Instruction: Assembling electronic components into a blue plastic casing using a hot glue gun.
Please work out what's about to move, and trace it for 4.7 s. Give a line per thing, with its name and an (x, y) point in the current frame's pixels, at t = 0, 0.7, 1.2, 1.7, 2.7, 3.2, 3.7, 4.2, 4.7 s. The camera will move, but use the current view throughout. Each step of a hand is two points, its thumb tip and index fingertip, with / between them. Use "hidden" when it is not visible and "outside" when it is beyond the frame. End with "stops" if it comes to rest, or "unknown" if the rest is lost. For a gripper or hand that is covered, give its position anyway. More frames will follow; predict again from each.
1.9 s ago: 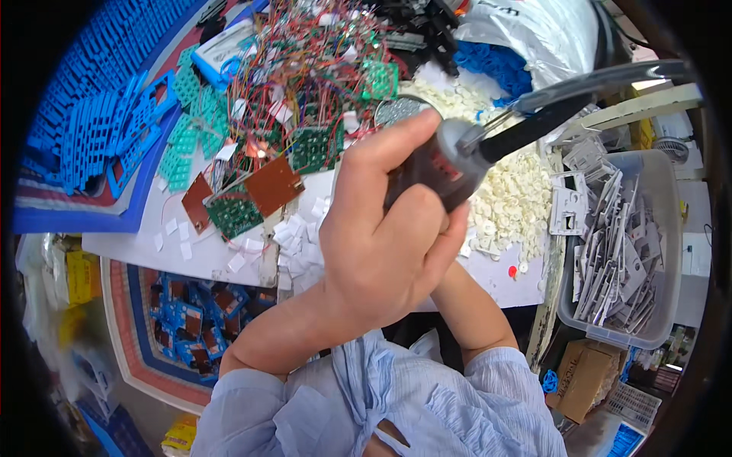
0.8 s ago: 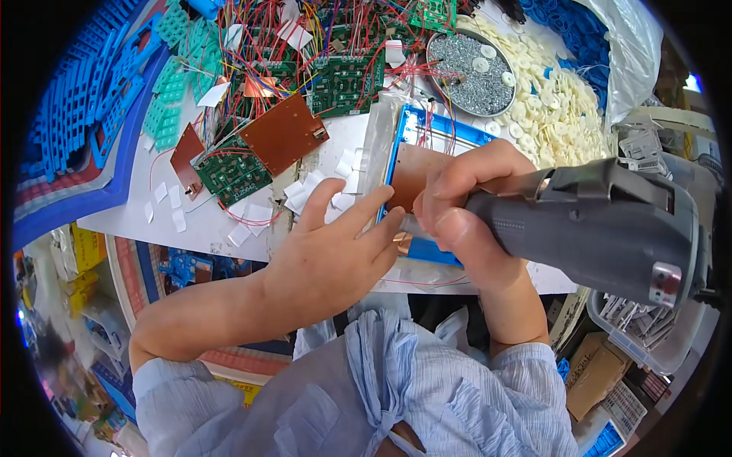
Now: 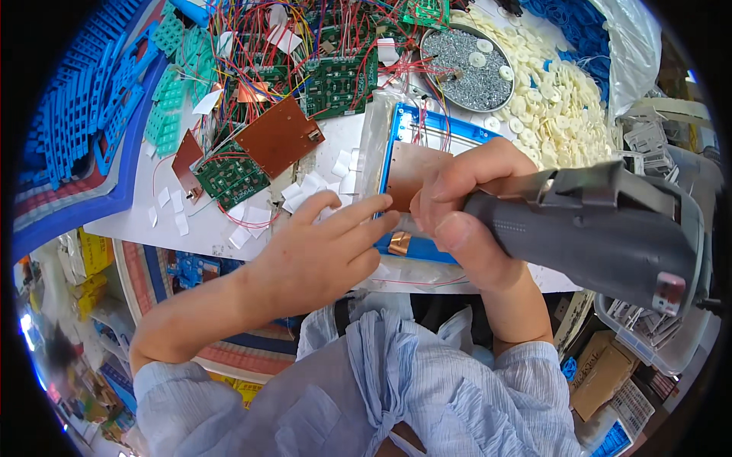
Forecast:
gray electric screwdriver: (566, 228) (641, 196) (641, 196) (641, 196) (568, 285) (574, 297) (582, 321) (597, 343) (577, 272)
left hand: (356, 266)/(356, 256) (361, 259)/(347, 248) (365, 257)/(358, 248) (369, 247)/(366, 245) (373, 255)/(376, 242) (390, 244)/(392, 227) (401, 241)/(396, 235) (400, 274)/(394, 279) (384, 247)/(382, 242)
right hand: (428, 224)/(448, 178) (420, 224)/(413, 190) (418, 224)/(410, 189) unknown

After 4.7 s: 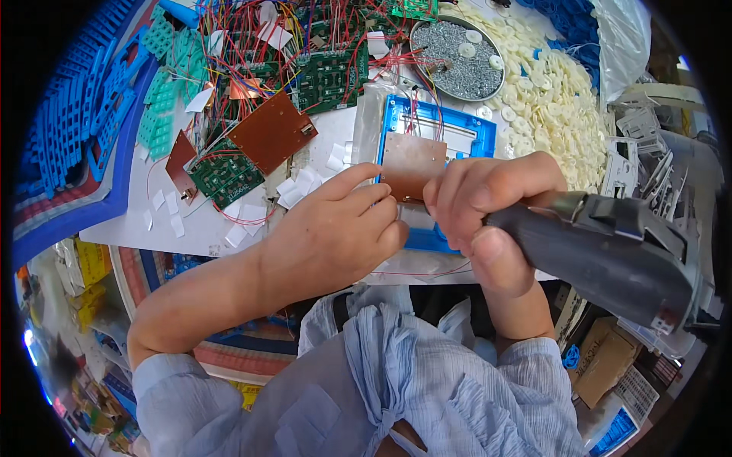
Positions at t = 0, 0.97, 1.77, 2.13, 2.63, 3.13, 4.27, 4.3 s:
gray electric screwdriver: (578, 251) (611, 298) (571, 153) (567, 147) (626, 160) (635, 196) stops
copper foil piece: (396, 234) (396, 234) (396, 234) (396, 234) (396, 234) (396, 234) (396, 217) (396, 217)
left hand: (381, 238)/(379, 233) (401, 233)/(401, 223) (386, 222)/(383, 182) (387, 219)/(382, 183) (376, 242)/(374, 208) (367, 258)/(368, 241) (385, 236)/(381, 221) (385, 235)/(381, 220)
right hand: (478, 243)/(490, 187) (556, 364)/(571, 270) (453, 138)/(457, 99) (409, 135)/(439, 111) (633, 151)/(581, 20) (427, 243)/(426, 223) (413, 221)/(413, 210) (413, 222)/(413, 210)

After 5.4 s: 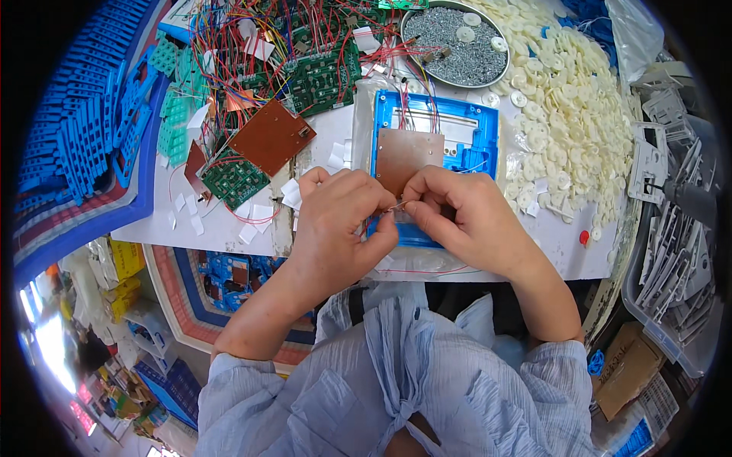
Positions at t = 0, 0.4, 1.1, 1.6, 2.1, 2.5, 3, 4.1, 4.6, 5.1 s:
left hand: (384, 218)/(386, 213) (374, 221)/(382, 215) (373, 216)/(379, 212) (379, 223)/(380, 217) (372, 223)/(377, 220) (382, 226)/(381, 221) (386, 216)/(389, 207) (395, 209)/(397, 197) (390, 209)/(394, 195) (305, 205)/(295, 186)
right hand: (413, 212)/(415, 207) (412, 211)/(414, 206) (412, 211)/(414, 206) (414, 209)/(416, 205) (411, 212)/(415, 206) (408, 216)/(410, 202) (416, 230)/(416, 213) (423, 227)/(419, 216) (426, 258)/(415, 210) (426, 255)/(411, 205)

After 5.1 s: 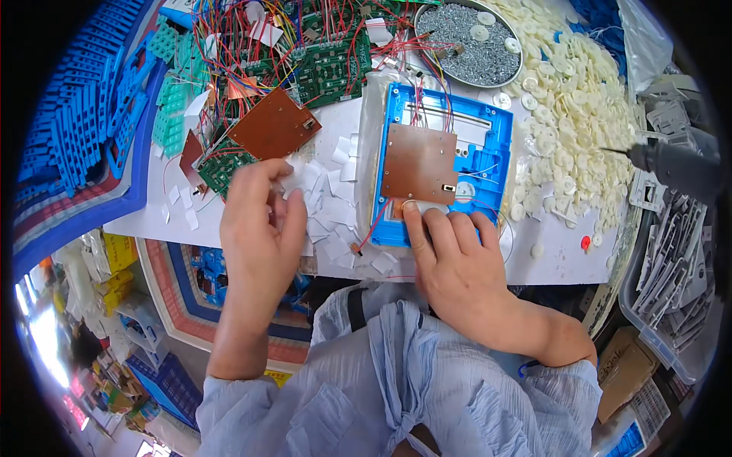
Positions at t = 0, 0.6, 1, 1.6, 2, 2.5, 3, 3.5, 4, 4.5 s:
tiny switch board with red wires: (357, 248) (355, 196) (396, 190) (471, 248) (467, 244) (468, 246) (470, 248) stops
bunch of thin wires with small components: (426, 101) (426, 101) (426, 101) (426, 101) (426, 101) (426, 101) (426, 101) (418, 87) (412, 80) (421, 90)
left hand: (306, 202)/(295, 182) (360, 207)/(355, 208) (402, 193)/(403, 180) (439, 244)/(448, 238) (441, 246)/(449, 238) (430, 253)/(451, 242) (429, 263)/(463, 250) (416, 113)/(395, 97) (408, 92)/(391, 79) (414, 94)/(411, 84)
right hand: (430, 257)/(417, 205) (436, 252)/(406, 203) (433, 253)/(414, 204) (472, 266)/(471, 233) (478, 251)/(476, 234) (475, 258)/(471, 242) (481, 248)/(475, 242) (455, 101)/(467, 96) (426, 198)/(419, 179) (434, 92)/(434, 87)

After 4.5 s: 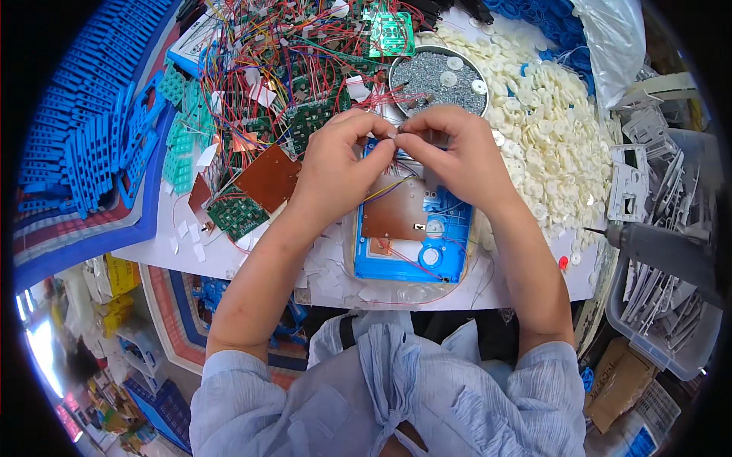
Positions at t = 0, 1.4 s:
left hand: (390, 144)/(388, 135) (390, 169)/(385, 155)
right hand: (407, 142)/(408, 137) (403, 132)/(375, 119)

